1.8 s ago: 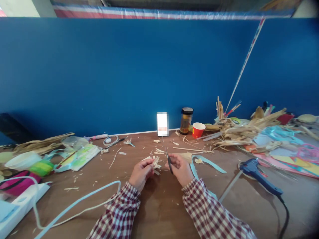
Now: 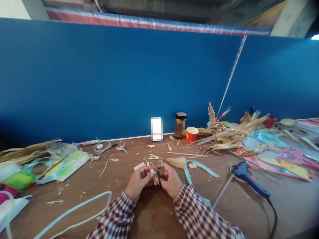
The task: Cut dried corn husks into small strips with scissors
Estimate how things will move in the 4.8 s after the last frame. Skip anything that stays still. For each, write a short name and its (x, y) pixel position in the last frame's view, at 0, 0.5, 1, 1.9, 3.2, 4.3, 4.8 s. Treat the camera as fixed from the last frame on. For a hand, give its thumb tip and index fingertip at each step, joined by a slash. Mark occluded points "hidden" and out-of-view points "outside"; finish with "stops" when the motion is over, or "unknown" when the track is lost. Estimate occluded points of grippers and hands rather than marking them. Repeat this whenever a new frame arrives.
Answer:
black-handled scissors: (158, 173) (159, 174) (160, 174) (156, 183) stops
left hand: (155, 173)/(153, 168) (157, 176)/(155, 178) (156, 176)/(154, 178) (143, 165)/(142, 167) stops
right hand: (154, 181)/(156, 170) (156, 179)/(158, 169) (156, 178)/(159, 168) (151, 185)/(149, 181) stops

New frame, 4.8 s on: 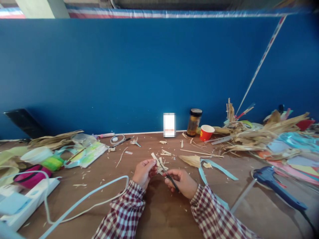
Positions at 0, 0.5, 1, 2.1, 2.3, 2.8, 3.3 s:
black-handled scissors: (170, 178) (170, 177) (170, 177) (179, 165) (179, 166) (181, 165) (177, 164)
small bunch of short corn husk strips: (156, 159) (156, 160) (156, 161) (150, 157) (149, 156) (151, 156) (153, 157)
left hand: (157, 160)/(157, 162) (162, 162)/(161, 166) (162, 162)/(161, 166) (154, 158)/(151, 158) (152, 158)/(150, 156) (153, 158)/(153, 158) (156, 159)/(155, 161)
right hand: (164, 180)/(162, 177) (165, 178)/(163, 175) (165, 178)/(163, 175) (180, 172)/(181, 163) (180, 171)/(182, 160) (181, 169)/(183, 164) (179, 170)/(180, 164)

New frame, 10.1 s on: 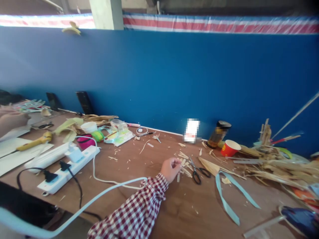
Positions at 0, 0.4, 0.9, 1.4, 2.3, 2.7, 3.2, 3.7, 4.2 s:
small bunch of short corn husk strips: (180, 163) (184, 163) (180, 165) (180, 161) (185, 164) (184, 164) (185, 165) (188, 166) (182, 162)
left hand: (183, 166)/(180, 164) (181, 166)/(181, 164) (183, 166)/(181, 166) (183, 165)/(181, 161) (185, 168)/(182, 162) (185, 168)/(182, 160) (186, 170)/(183, 163) (187, 172)/(185, 168) (185, 169)/(184, 169)

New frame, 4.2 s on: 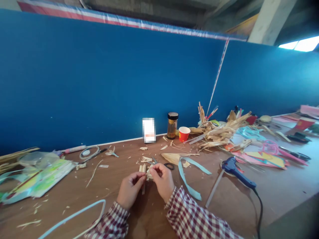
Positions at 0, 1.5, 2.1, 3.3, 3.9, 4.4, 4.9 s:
long narrow corn husk strip: (183, 154) (171, 135) (202, 162) (153, 175) (156, 176) stops
left hand: (147, 176)/(148, 176) (141, 171)/(142, 170) (142, 172)/(142, 171) (141, 172)/(141, 172) (144, 173)/(144, 177) (145, 174)/(147, 175) (146, 175)/(147, 175)
right hand: (151, 169)/(150, 172) (178, 139)/(177, 138) (208, 160)/(209, 164) (149, 171)/(148, 174) (148, 173)/(144, 171) stops

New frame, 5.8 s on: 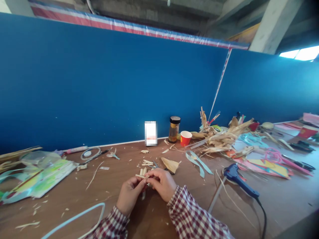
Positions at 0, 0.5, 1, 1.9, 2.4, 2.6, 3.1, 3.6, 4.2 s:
long narrow corn husk strip: (156, 181) (168, 180) (173, 176) (166, 181) (159, 180) (160, 180) (169, 172) (170, 180) (167, 182)
left hand: (147, 179)/(148, 182) (149, 179)/(149, 181) (150, 181)/(148, 183) (149, 180)/(150, 182) (148, 179)/(148, 184) (148, 179)/(148, 185) (150, 181)/(150, 186) (146, 179)/(146, 182) (144, 177)/(142, 175)
right hand: (148, 179)/(144, 177) (151, 175)/(146, 175) (158, 167)/(154, 168) (150, 176)/(146, 177) (149, 178)/(146, 177) (149, 176)/(146, 179) (159, 164)/(155, 163) (153, 174)/(148, 170) (151, 176)/(147, 173)

